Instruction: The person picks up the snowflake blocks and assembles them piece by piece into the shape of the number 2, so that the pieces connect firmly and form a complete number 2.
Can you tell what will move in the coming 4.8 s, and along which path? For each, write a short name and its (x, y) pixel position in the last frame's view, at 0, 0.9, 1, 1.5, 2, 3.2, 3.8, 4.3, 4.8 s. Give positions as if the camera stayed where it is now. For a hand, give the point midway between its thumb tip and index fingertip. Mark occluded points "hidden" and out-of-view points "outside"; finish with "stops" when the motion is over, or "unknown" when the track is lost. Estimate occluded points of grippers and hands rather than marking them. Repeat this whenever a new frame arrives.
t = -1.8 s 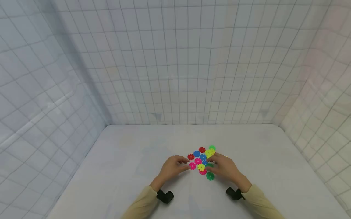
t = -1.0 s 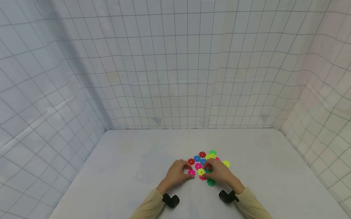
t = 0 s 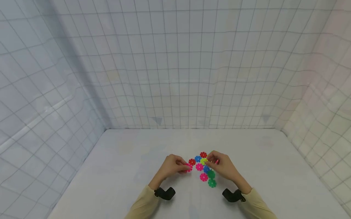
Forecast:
pink snowflake block: (189, 167) (191, 158) (192, 159) (193, 162) (194, 163) (194, 162) (188, 157) (185, 155) (183, 155)
yellow snowflake block: (204, 161) (201, 156) (202, 157) (202, 161) (202, 162) (200, 162) (195, 154) (192, 153) (190, 153)
left hand: (183, 168) (184, 157) (184, 158) (186, 161) (187, 162) (187, 164) (182, 157) (178, 155) (176, 155)
right hand: (200, 163) (199, 159) (200, 160) (199, 164) (199, 166) (198, 165) (203, 172) (206, 184) (205, 182)

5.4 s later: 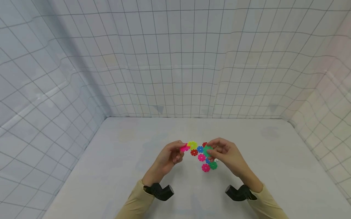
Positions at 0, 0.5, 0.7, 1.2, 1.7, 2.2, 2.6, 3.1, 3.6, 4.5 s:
pink snowflake block: (184, 147) (186, 149) (186, 150) (186, 150) (190, 153) (192, 156) stops
yellow snowflake block: (192, 145) (193, 146) (194, 146) (194, 147) (198, 151) (200, 154) stops
left hand: (177, 146) (178, 146) (178, 146) (178, 147) (183, 151) (186, 154) stops
right hand: (202, 150) (204, 149) (205, 150) (208, 151) (206, 152) (205, 152) (206, 154) (207, 154) stops

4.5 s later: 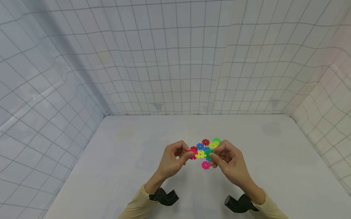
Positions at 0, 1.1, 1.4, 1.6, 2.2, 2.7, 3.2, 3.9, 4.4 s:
right hand: (206, 155) (208, 151) (207, 148) (206, 148) (205, 148) (204, 149) (205, 152) (203, 150) (204, 149)

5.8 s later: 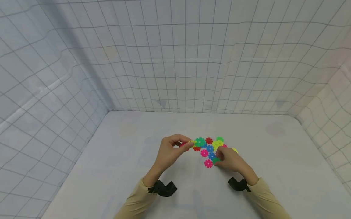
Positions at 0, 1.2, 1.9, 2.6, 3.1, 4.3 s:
green snowflake block: (216, 161) (210, 146) (209, 147) (209, 149) (209, 151) (212, 148)
left hand: (187, 144) (187, 144) (190, 148) (190, 149) (191, 151) (188, 147)
right hand: (210, 161) (206, 149) (205, 152) (205, 154) (205, 155) (205, 147)

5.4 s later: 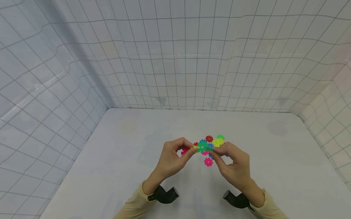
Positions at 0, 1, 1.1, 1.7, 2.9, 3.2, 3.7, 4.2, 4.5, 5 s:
pink snowflake block: (186, 151) (180, 145) (180, 145) (180, 145) (183, 148) (183, 150) (183, 151) (185, 151) (186, 151) (183, 149)
yellow snowflake block: (195, 147) (189, 142) (189, 142) (189, 143) (193, 145) (193, 146) (193, 147) (195, 147) (196, 146) (193, 146)
green snowflake block: (203, 146) (197, 140) (197, 140) (197, 140) (201, 144) stops
green snowflake block: (211, 149) (215, 163) stops
pink snowflake block: (208, 162) (208, 162) (208, 162) (207, 162) (209, 147) (208, 148) (208, 149) (210, 147) (213, 145) (212, 143)
left hand: (191, 151) (184, 143) (185, 144) (184, 144) (188, 147) (189, 149) (189, 150) (191, 151) (192, 149) (191, 145)
right hand: (206, 153) (208, 160) (206, 161) (201, 162) (205, 151) (204, 152) (204, 153) (205, 153) (207, 152) (203, 146)

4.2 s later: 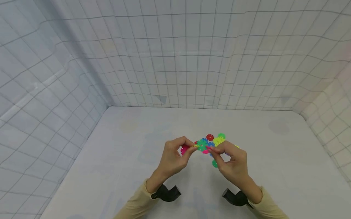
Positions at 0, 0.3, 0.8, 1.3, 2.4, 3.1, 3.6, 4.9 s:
left hand: (191, 149) (192, 148) (191, 144) (192, 145) (192, 145) (193, 145) (189, 142) (189, 143)
right hand: (206, 152) (207, 151) (204, 145) (205, 147) (204, 148) (205, 148) (206, 144) (208, 146)

